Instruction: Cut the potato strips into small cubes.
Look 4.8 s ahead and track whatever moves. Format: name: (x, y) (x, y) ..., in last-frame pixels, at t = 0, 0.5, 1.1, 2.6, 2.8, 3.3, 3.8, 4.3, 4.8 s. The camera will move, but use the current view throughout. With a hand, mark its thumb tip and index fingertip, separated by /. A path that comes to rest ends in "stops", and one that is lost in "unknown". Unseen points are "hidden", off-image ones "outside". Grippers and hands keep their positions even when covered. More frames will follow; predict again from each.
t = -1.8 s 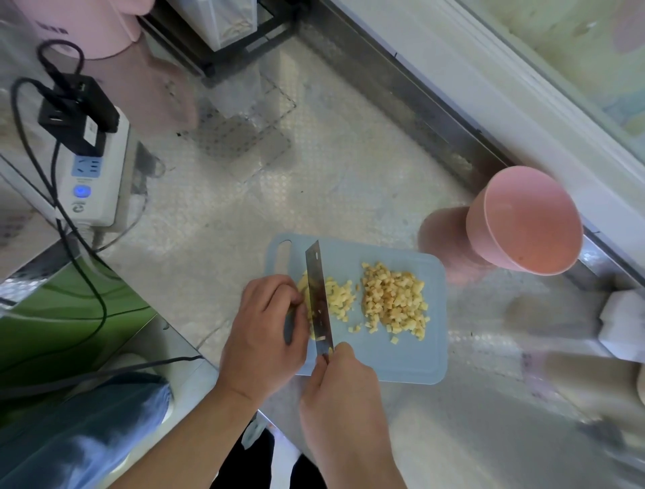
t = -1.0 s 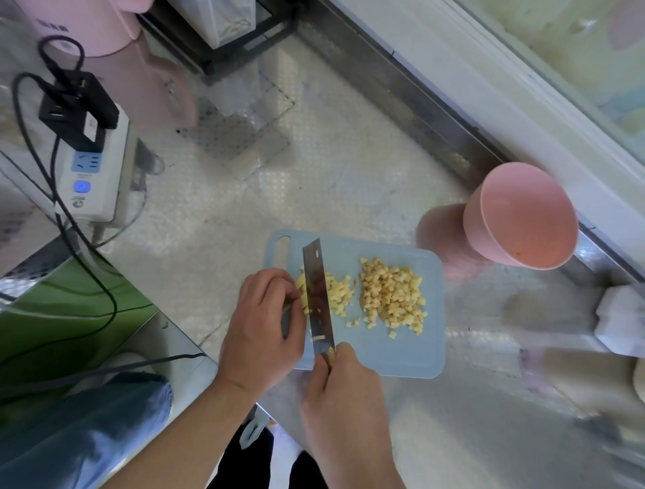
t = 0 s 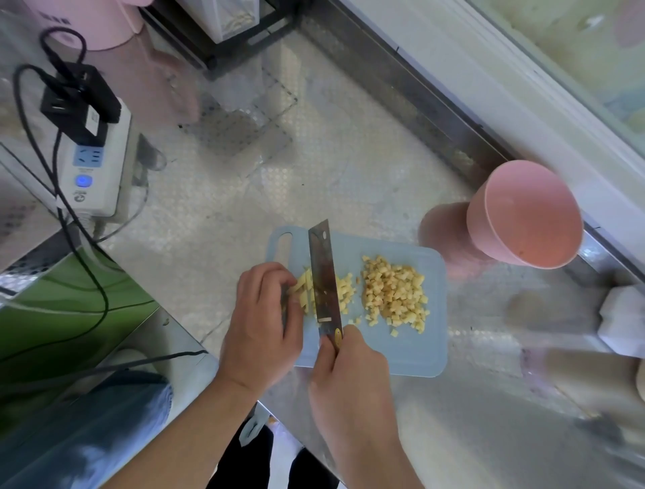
steel cleaver with black handle: (324, 282) (311, 291) (317, 280) (313, 291) (309, 294) (308, 292) (307, 295) (313, 287) (303, 297)
pale yellow potato strips and pieces: (312, 291) (324, 289) (330, 291) (322, 303) (319, 301) (327, 295) (330, 294) (332, 294) (326, 293)
left hand: (288, 294)/(291, 290) (285, 295)/(289, 295) (283, 292)/(290, 291) (278, 298)/(281, 279) (282, 298)/(286, 282) (281, 300)/(281, 300) (286, 302)/(285, 295) (283, 301)/(284, 291) (276, 301)/(274, 302)
right hand: (329, 332)/(333, 356) (321, 346)/(324, 362) (322, 330)/(325, 351) (320, 341)/(328, 368) (316, 342)/(322, 368) (311, 346)/(318, 369) (318, 345)/(323, 366) (320, 339)/(326, 360) (311, 349)/(314, 368)

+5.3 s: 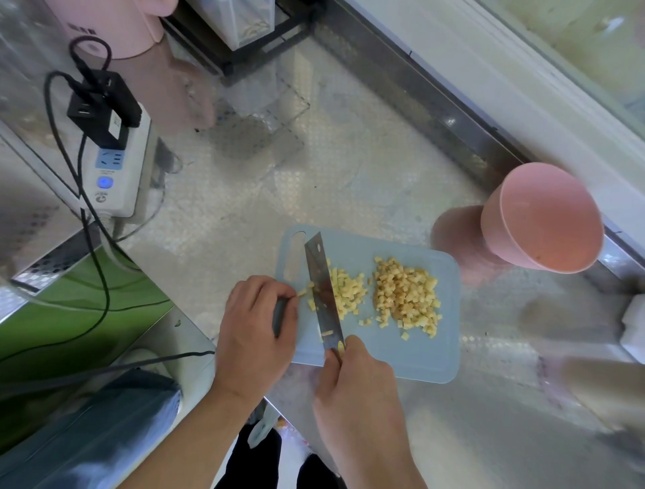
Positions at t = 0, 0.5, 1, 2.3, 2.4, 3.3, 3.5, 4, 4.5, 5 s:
steel cleaver with black handle: (324, 293) (317, 305) (313, 304) (318, 305) (326, 301) (339, 298) (351, 299) (365, 293) (349, 311) (371, 306)
pale yellow potato strips and pieces: (344, 291) (340, 290) (337, 290) (326, 290) stops
left hand: (290, 302)/(290, 301) (286, 300)/(288, 302) (286, 302)/(286, 303) (294, 300)/(293, 297) (292, 300)/(292, 298) (312, 314)/(301, 302) (298, 302)/(301, 300) (314, 347)/(325, 339) (305, 333)/(305, 329) (336, 365)/(337, 357)
right hand: (333, 346)/(340, 371) (329, 355)/(336, 376) (324, 356)/(330, 377) (333, 354)/(343, 379) (338, 353)/(348, 377) (350, 349)/(355, 374) (362, 348)/(369, 376) (376, 345)/(384, 373) (360, 364)/(370, 388) (379, 358)/(388, 387)

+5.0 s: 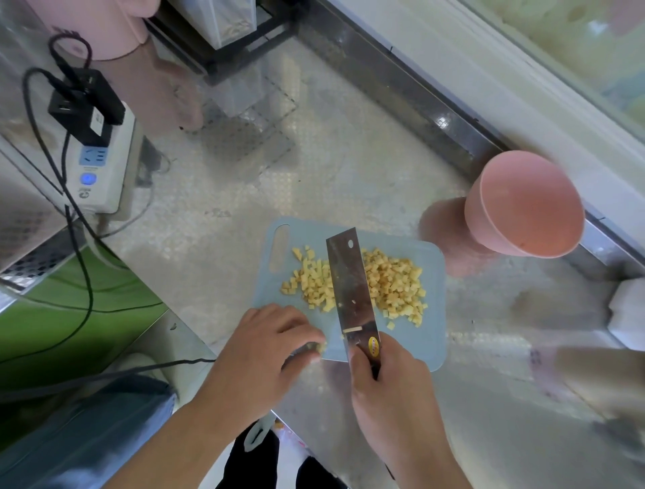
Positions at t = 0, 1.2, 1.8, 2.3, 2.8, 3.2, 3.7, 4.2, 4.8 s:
steel cleaver with black handle: (353, 293) (319, 292) (355, 287) (326, 295) (319, 283) (314, 287) (316, 280) (314, 282) (306, 289)
pale yellow potato strips and pieces: (313, 281) (337, 283) (371, 276) (352, 275) stops
left hand: (320, 354)/(321, 346) (239, 261)/(237, 260) (298, 292)/(303, 291) (293, 296)/(294, 294) stops
right hand: (360, 345)/(370, 372) (328, 344)/(337, 366) (364, 334)/(371, 355) (343, 343)/(352, 364) (328, 335)/(337, 351) (326, 343)/(332, 354) (329, 332)/(337, 351) (327, 333)/(334, 353) (311, 342)/(323, 351)

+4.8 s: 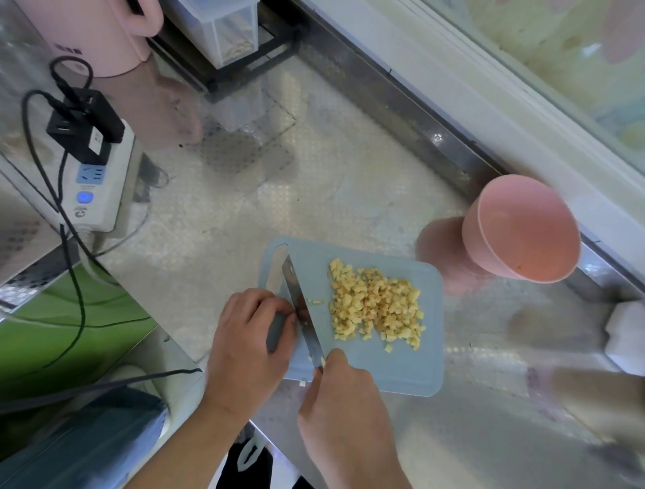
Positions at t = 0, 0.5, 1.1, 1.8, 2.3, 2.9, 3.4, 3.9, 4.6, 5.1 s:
steel cleaver with black handle: (303, 314) (320, 306) (352, 304) (362, 300) (371, 343) (377, 347) (400, 348) (393, 355) (393, 359) (381, 362)
left hand: (288, 320)/(286, 318) (283, 308)/(286, 311) (309, 399)/(307, 397) (309, 328)/(321, 332) (379, 340)/(373, 339) (396, 347)/(405, 341) (362, 297)/(365, 302) (354, 297)/(362, 301) (376, 339)/(376, 321) (379, 325)/(376, 318)
right hand: (308, 369)/(321, 378) (332, 358)/(341, 380) (362, 356)/(364, 378) (378, 352)/(390, 374) (381, 382)/(392, 365) (394, 386)/(385, 347) (434, 394)/(436, 381) (432, 397)/(434, 387) (445, 405)/(436, 388) (427, 406)/(420, 387)

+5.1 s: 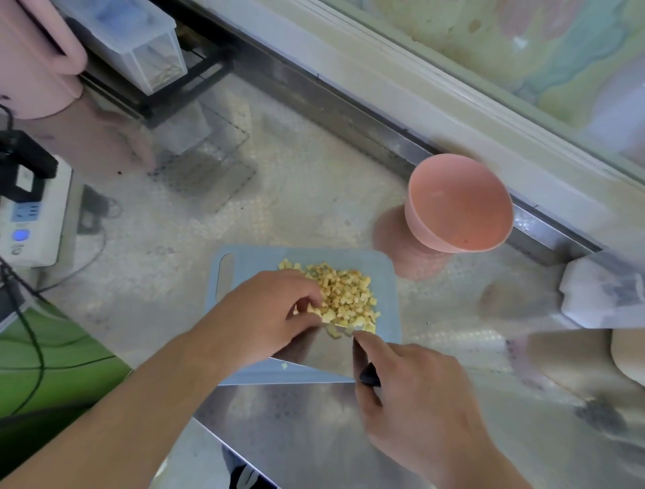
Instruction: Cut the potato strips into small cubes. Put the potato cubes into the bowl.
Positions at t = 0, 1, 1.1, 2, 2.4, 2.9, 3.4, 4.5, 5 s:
steel cleaver with black handle: (324, 351) (328, 340) (331, 338) (421, 322) (385, 318) (372, 318) (401, 316) (524, 218) (515, 220)
pile of golden potato cubes: (347, 296) (347, 296) (347, 296) (347, 296) (360, 298) (368, 284) (377, 269) hidden (435, 222)
left hand: (323, 316)/(320, 310) (291, 268)/(294, 282) (270, 259)/(286, 272) (334, 304)/(313, 255) (363, 291)/(353, 251) (366, 291)/(363, 257) (394, 285)/(396, 265) (510, 177)/(510, 170) (478, 174)/(493, 167)
right hand: (369, 386)/(365, 370) (387, 393)/(397, 376) (391, 392)/(402, 380) (430, 367)/(425, 389) (393, 356)/(386, 374) (364, 354)/(357, 371) (389, 358)/(387, 376) (542, 256)/(544, 269) (538, 250)/(535, 272)

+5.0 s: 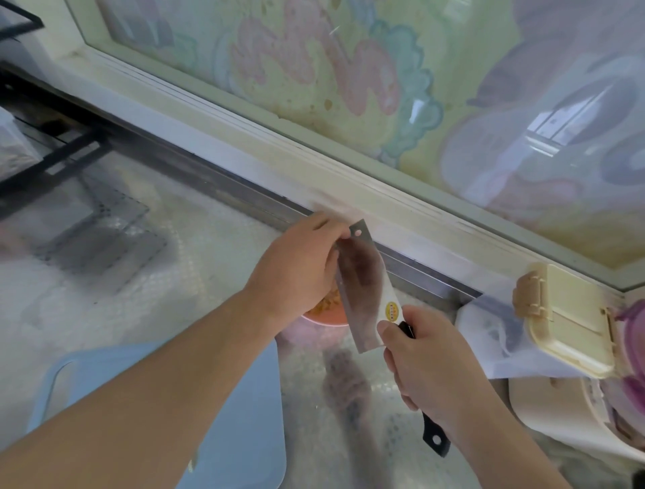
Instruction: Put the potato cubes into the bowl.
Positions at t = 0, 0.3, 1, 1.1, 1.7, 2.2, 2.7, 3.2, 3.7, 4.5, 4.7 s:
steel cleaver with black handle: (367, 290) (374, 284) (262, 413) (255, 426) (222, 435) (203, 437) (233, 423) (363, 284) (379, 277) (376, 279) (378, 283)
pale yellow potato strips and pieces: (95, 431) (95, 431) (95, 431) (95, 431) (128, 440) (160, 409) (200, 386) (344, 242) (343, 266) (341, 297) (341, 297)
left hand: (330, 245)/(346, 235) (321, 263)/(346, 249) (181, 340)/(196, 320) (181, 362)/(194, 334) (172, 401)/(178, 349) (197, 393)/(200, 348) (231, 365)/(237, 329) (360, 234)/(364, 226) (353, 249)/(351, 252) (322, 287)/(338, 276) (336, 284)/(349, 268)
right hand: (386, 323)/(395, 342) (395, 329)/(402, 341) (277, 456)/outside (271, 472)/outside outside outside (216, 467)/outside (360, 310)/(343, 333) (392, 303)/(396, 332) (393, 309)/(400, 340) (394, 314)/(404, 342)

